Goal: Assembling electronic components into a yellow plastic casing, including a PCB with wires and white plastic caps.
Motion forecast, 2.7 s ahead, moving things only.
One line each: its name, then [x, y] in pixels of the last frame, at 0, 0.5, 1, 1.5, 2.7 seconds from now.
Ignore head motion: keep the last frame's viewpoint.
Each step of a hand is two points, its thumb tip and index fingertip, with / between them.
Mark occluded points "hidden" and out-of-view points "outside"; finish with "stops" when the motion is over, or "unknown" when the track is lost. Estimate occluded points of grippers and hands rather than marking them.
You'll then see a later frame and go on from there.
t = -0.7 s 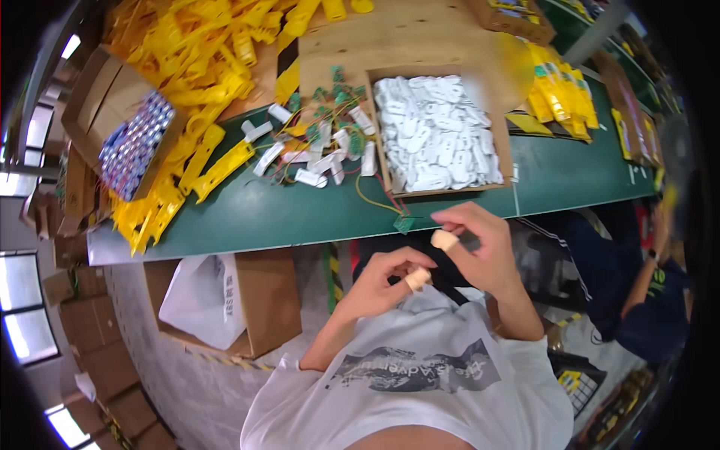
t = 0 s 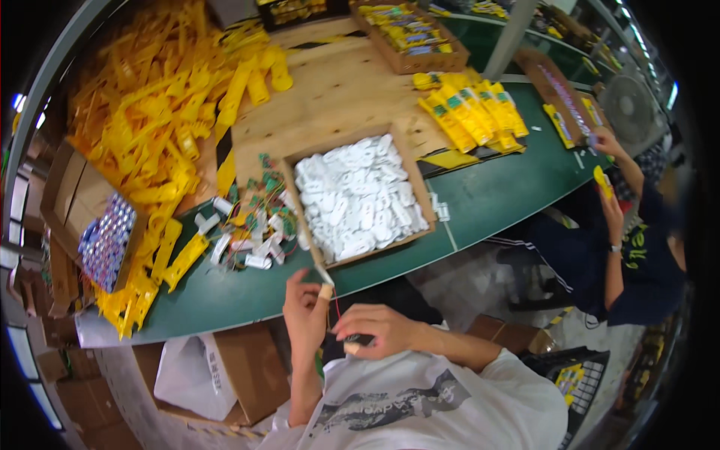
green PCB with wires and white part: [347, 332] [357, 309] [373, 313] hidden hidden
yellow plastic casing: [234, 93] [234, 93] [241, 83] hidden [362, 281]
left hand: [327, 289]/[307, 272] [352, 299]/[344, 298] [228, 107]/[220, 107] [232, 114]/[223, 94] [357, 319]/[351, 291]
right hand: [353, 345]/[346, 337] [365, 316]/[362, 289] [372, 321]/[363, 312] [390, 313]/[379, 302] [387, 285]/[396, 280]

